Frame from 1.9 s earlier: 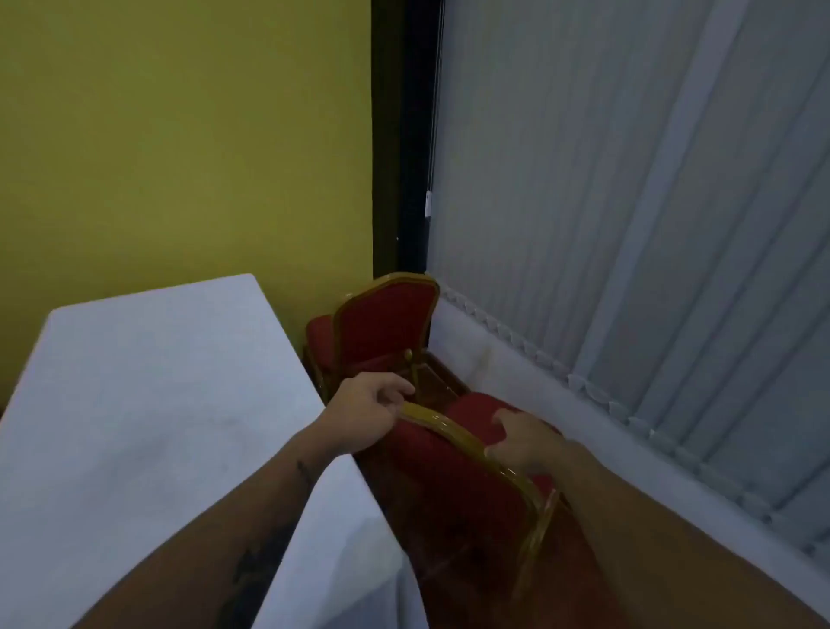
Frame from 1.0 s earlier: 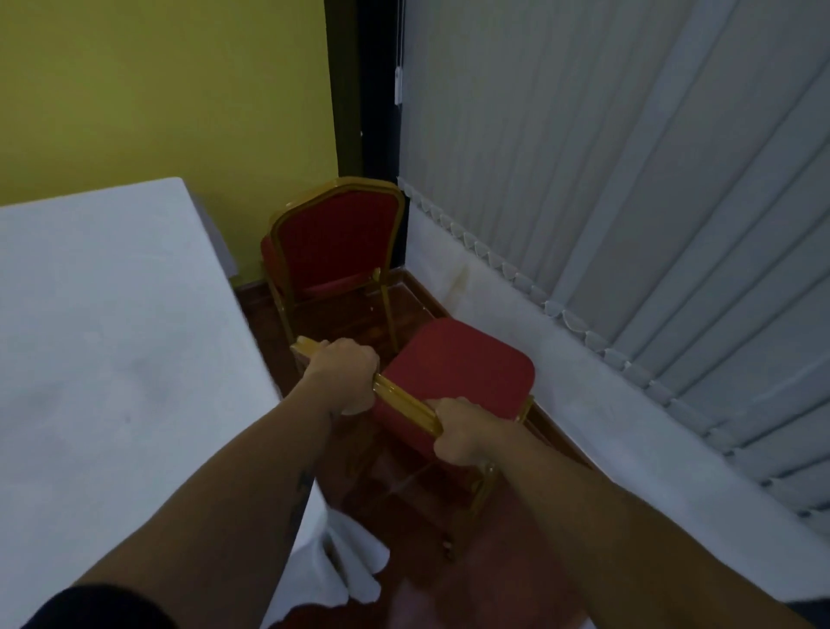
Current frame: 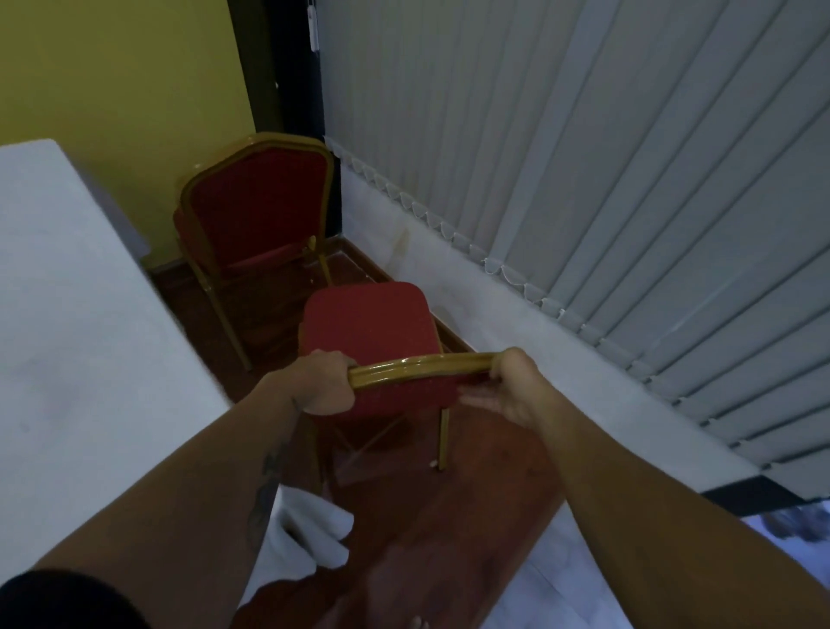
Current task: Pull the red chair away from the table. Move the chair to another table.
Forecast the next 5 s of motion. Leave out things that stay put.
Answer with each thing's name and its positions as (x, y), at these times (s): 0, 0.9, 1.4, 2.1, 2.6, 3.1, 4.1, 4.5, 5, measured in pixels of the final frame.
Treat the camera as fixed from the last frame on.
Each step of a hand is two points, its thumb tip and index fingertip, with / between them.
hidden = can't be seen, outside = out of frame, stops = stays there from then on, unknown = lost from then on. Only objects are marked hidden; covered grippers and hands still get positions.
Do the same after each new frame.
red chair with gold frame: (389, 370) (381, 355) (372, 343) (363, 362) (343, 374) (338, 375) (297, 366) (270, 368) (261, 337)
left hand: (348, 397)/(362, 388) (441, 377)/(433, 369) (463, 358)/(444, 353) (522, 320)/(498, 328) (519, 295)/(514, 299) (506, 285)/(492, 295) (437, 273)/(416, 280) (397, 270)/(375, 281) (383, 263)/(351, 279)
right hand: (490, 378)/(484, 365) (503, 303)/(498, 300) (506, 284)/(499, 282) (502, 250)/(480, 251) (469, 233)/(455, 237) (448, 228)/(440, 227) (388, 232)/(369, 226) (343, 230)/(327, 222) (323, 222)/(319, 223)

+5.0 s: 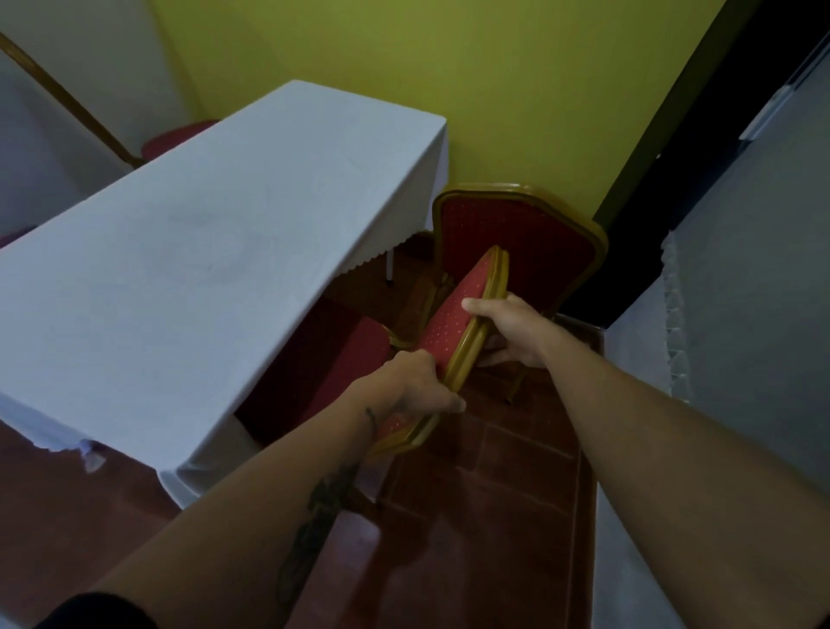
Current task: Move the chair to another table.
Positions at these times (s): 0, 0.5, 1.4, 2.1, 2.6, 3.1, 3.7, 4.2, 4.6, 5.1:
red chair with gold frame: (409, 344) (310, 383) stops
red chair with gold frame: (525, 240) (525, 240) (525, 239) (531, 240) (522, 242) (528, 239) (550, 247) (518, 245) (492, 233) (471, 225)
left hand: (467, 400)/(436, 378) (532, 238)/(523, 248) (511, 202)/(510, 203) (562, 233)/(559, 226) (533, 242)/(522, 242) (563, 246)/(561, 247) (637, 260)/(618, 259) (621, 250)/(602, 249) (589, 233)/(568, 233) (558, 216)/(537, 215)
right hand: (462, 305)/(476, 302) (598, 239)/(604, 240) (579, 239)/(553, 230) (648, 229)/(641, 227) (601, 201)/(600, 219) (621, 208)/(622, 206) (666, 215)/(654, 216) (622, 198)/(619, 197) (587, 181)/(582, 180) (554, 168)/(549, 169)

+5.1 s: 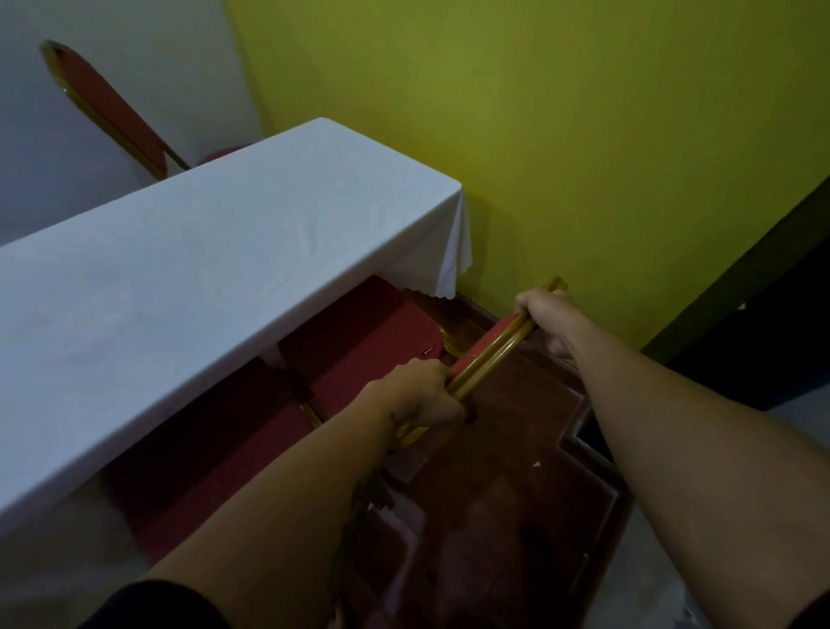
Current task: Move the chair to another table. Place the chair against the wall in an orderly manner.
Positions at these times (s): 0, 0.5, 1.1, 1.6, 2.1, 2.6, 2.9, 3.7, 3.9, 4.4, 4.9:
red chair with gold frame: (207, 460) (207, 460) (207, 460) (207, 460) (244, 468) (216, 535) outside stops
red chair with gold frame: (402, 350) (391, 328) (391, 333) (379, 332) stops
left hand: (466, 409)/(459, 383) (437, 374)/(435, 341) (405, 389)/(408, 364) (258, 458)/(279, 440) outside/(171, 583) outside/(76, 615) outside outside outside outside outside
right hand: (515, 313)/(516, 308) (491, 283)/(504, 281) (460, 302)/(520, 274) (331, 451)/(360, 430) (239, 519)/(242, 525) (198, 537)/(236, 539) outside outside outside outside outside

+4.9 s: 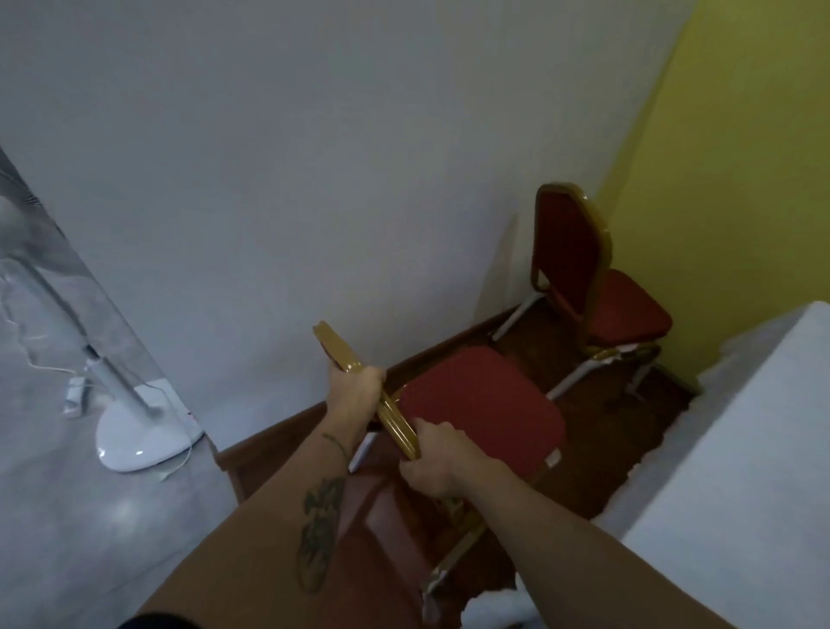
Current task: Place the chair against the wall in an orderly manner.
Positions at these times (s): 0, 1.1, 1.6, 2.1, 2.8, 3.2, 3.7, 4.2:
red chair with white legs: (447, 415) (536, 405) (543, 399) (552, 407) (585, 395) (595, 394) (579, 477) (579, 477)
red chair with white legs: (594, 288) (594, 288) (594, 288) (594, 288) (594, 288) (594, 288) (594, 288) (593, 269)
left hand: (386, 374)/(365, 364) (498, 337)/(486, 334) (520, 321)/(512, 312) (541, 316)/(541, 311) (585, 306)/(586, 303) (616, 306)/(614, 319) (630, 242)/(625, 249) (589, 182)/(581, 192)
right hand: (400, 465)/(408, 446) (476, 402)/(497, 395) (488, 383)/(518, 374) (494, 361)/(518, 364) (530, 353)/(553, 364) (555, 340)/(597, 359) (612, 269)/(642, 278) (603, 225)/(624, 220)

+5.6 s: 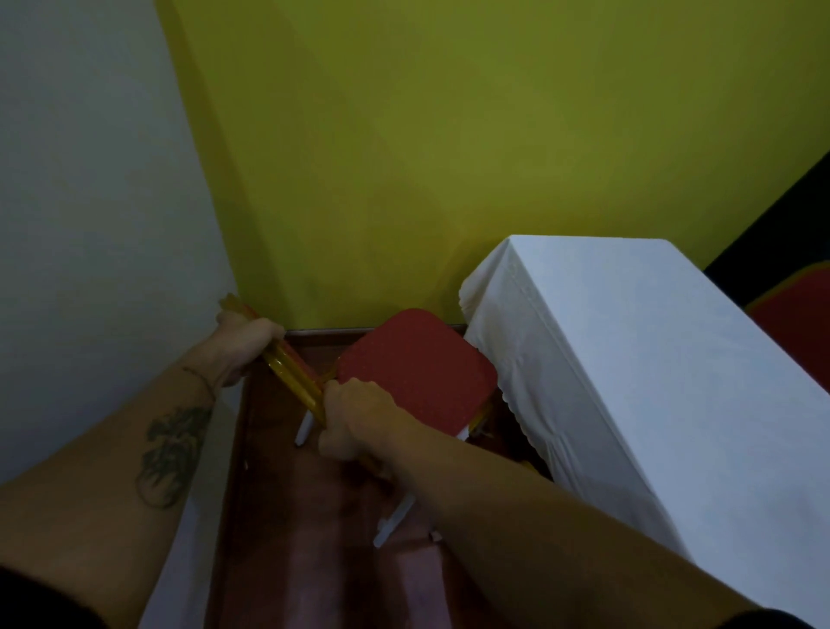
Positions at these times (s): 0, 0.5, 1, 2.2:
red chair with white legs: (376, 376) (419, 383) (452, 371) (483, 373)
left hand: (280, 338)/(255, 329) (341, 309)/(333, 306) (415, 282)/(395, 272) (484, 330)/(444, 290)
right hand: (321, 437)/(335, 398) (338, 396)/(366, 366) (396, 361)/(419, 345) (516, 457)/(523, 442)

